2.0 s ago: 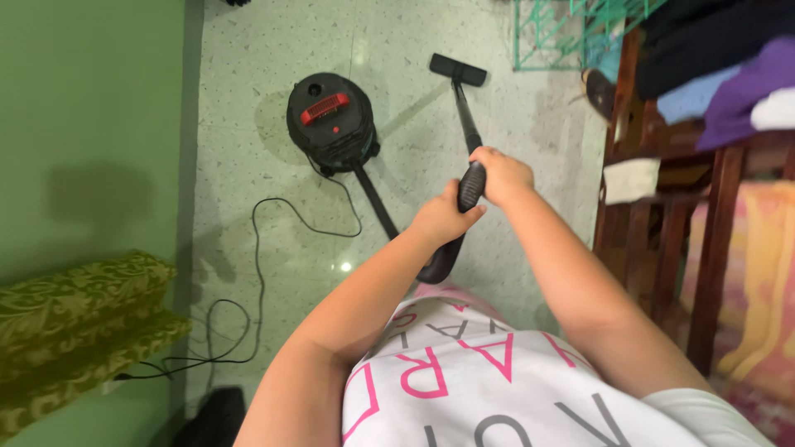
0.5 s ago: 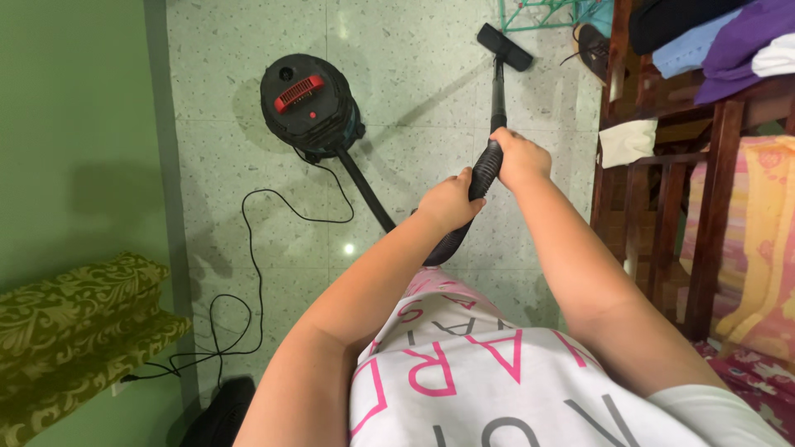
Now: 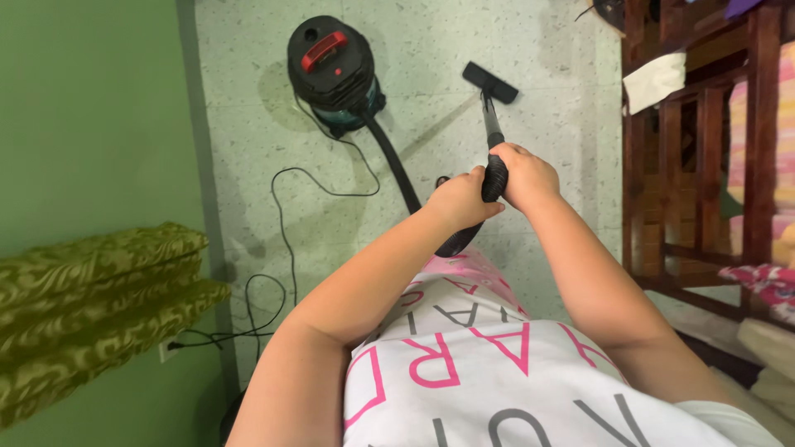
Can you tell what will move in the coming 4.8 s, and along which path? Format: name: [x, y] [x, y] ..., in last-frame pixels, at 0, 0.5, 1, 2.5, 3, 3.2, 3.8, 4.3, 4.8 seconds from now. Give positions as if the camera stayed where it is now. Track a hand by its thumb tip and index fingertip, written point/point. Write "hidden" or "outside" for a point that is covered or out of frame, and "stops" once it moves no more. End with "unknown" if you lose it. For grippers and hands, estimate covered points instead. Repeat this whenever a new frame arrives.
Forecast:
black vacuum hose and wand with floor nozzle: [496, 139] [504, 155] [542, 54] [503, 142] [510, 107] [520, 148] [556, 278] [596, 163] [602, 115]
left hand: [501, 210]/[479, 183] [534, 219]/[500, 172] [558, 141]/[534, 119] [538, 196]/[515, 199] [533, 165]/[507, 164] [550, 208]/[516, 194] [573, 332]/[550, 293] [603, 210]/[577, 194] [609, 163]/[584, 151]
right hand: [506, 173]/[496, 153] [523, 173]/[513, 156] [556, 89]/[540, 76] [511, 185]/[503, 165] [519, 145]/[509, 135] [531, 183]/[519, 173] [563, 298]/[559, 282] [616, 226]/[618, 189] [683, 226]/[688, 201]

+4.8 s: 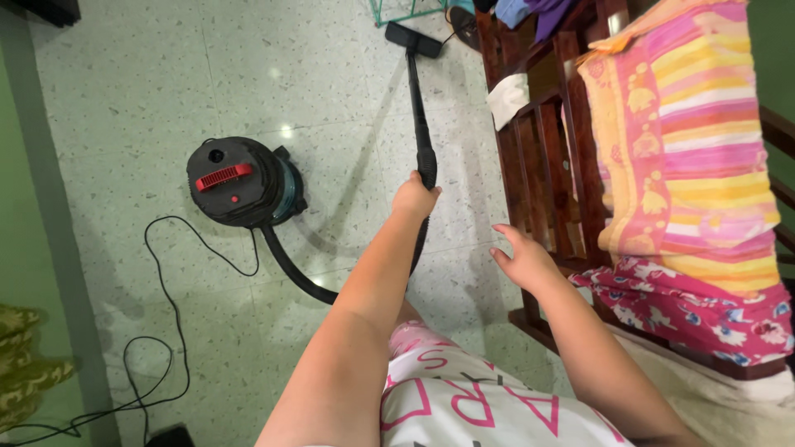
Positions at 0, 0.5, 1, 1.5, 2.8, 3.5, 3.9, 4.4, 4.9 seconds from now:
black vacuum hose and wand with floor nozzle: [424, 143] [395, 244] [337, 327] [412, 179] [282, 289] [360, 128] [367, 112] [298, 234] [283, 278]
left hand: [438, 189]/[418, 179] [409, 299]/[390, 268] [342, 382]/[333, 331] [414, 238]/[402, 219] [289, 342]/[270, 301] [370, 186]/[349, 164] [375, 163]/[353, 156] [310, 288]/[284, 272] [300, 319]/[274, 296]
right hand: [492, 251]/[497, 225] [410, 287]/[424, 246] [345, 332]/[341, 319] [413, 211]/[408, 197] [291, 305]/[277, 282] [366, 165]/[356, 145] [368, 150]/[362, 127] [311, 261]/[294, 237] [302, 280]/[284, 261]

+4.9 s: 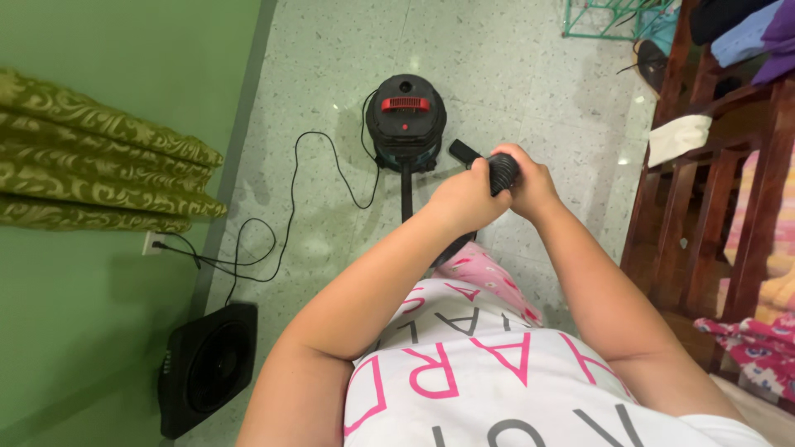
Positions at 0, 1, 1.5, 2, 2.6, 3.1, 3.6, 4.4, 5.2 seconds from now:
black vacuum hose and wand with floor nozzle: [493, 165] [498, 41] [459, 61] [474, 21] outside [503, 40] [502, 66] [466, 31] [451, 76]
left hand: [504, 197]/[479, 176] [499, 70]/[474, 65] [492, 88]/[458, 82] [505, 49]/[474, 45] [499, 20]/[479, 27] [531, 79]/[505, 74] [528, 98]/[502, 85] [452, 80]/[450, 86] [421, 156]/[409, 137]
right hand: [496, 179]/[496, 153] [493, 57]/[490, 49] [469, 79]/[467, 61] [487, 46]/[481, 38] [519, 25]/outside [513, 75]/[506, 51] [507, 92]/[507, 64] [470, 70]/[458, 60] [456, 113]/[441, 105]

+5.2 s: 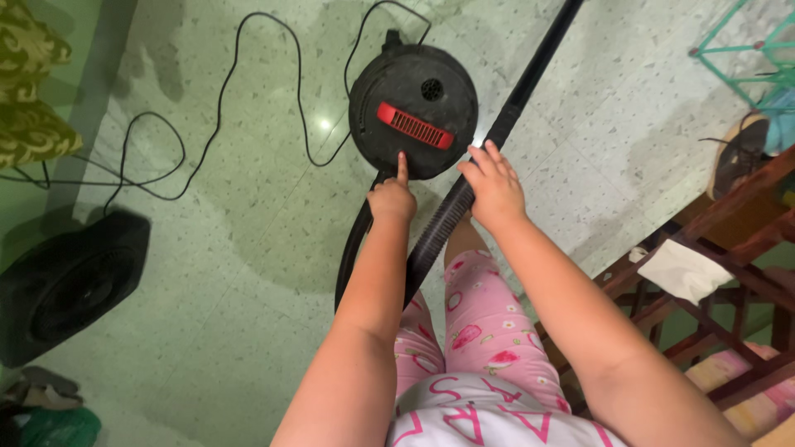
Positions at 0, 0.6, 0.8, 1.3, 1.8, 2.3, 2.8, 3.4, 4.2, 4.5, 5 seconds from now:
black vacuum hose and wand with floor nozzle: [501, 129] [506, 126] [511, 123] [557, 98] [587, 46] outside outside outside outside outside outside
black vacuum canister with red handle: [412, 112] [412, 112] [412, 112] [401, 109] [345, 63] outside stops
left hand: [404, 193]/[400, 152] [412, 171]/[404, 145] [418, 148]/[425, 118] [410, 134]/[411, 117] [353, 86]/[314, 66] [536, 227]/[494, 167] [574, 202]/[552, 116] outside outside outside outside
right hand: [475, 190]/[461, 169] [479, 189]/[463, 170] [485, 190]/[468, 172] [531, 162]/[523, 148] [563, 100]/[553, 87] [610, 4]/outside outside unknown

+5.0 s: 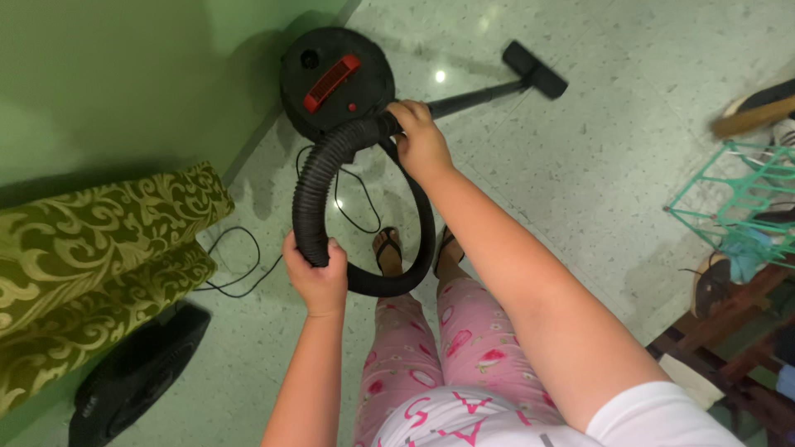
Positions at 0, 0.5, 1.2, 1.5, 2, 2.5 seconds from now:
black vacuum hose and wand with floor nozzle: [385, 124] [373, 97] [369, 124] [369, 143] [386, 146] [386, 146]
left hand: [334, 243]/[300, 229] [300, 193]/[264, 180] [322, 204]/[293, 185] [328, 218]/[304, 202] [353, 213]/[326, 193] [430, 303]/[421, 260]
right hand: [403, 141]/[389, 109] [392, 123]/[387, 86] [385, 152]/[387, 121] [392, 165]/[396, 136] [412, 190]/[420, 161] [474, 260]/[495, 230]

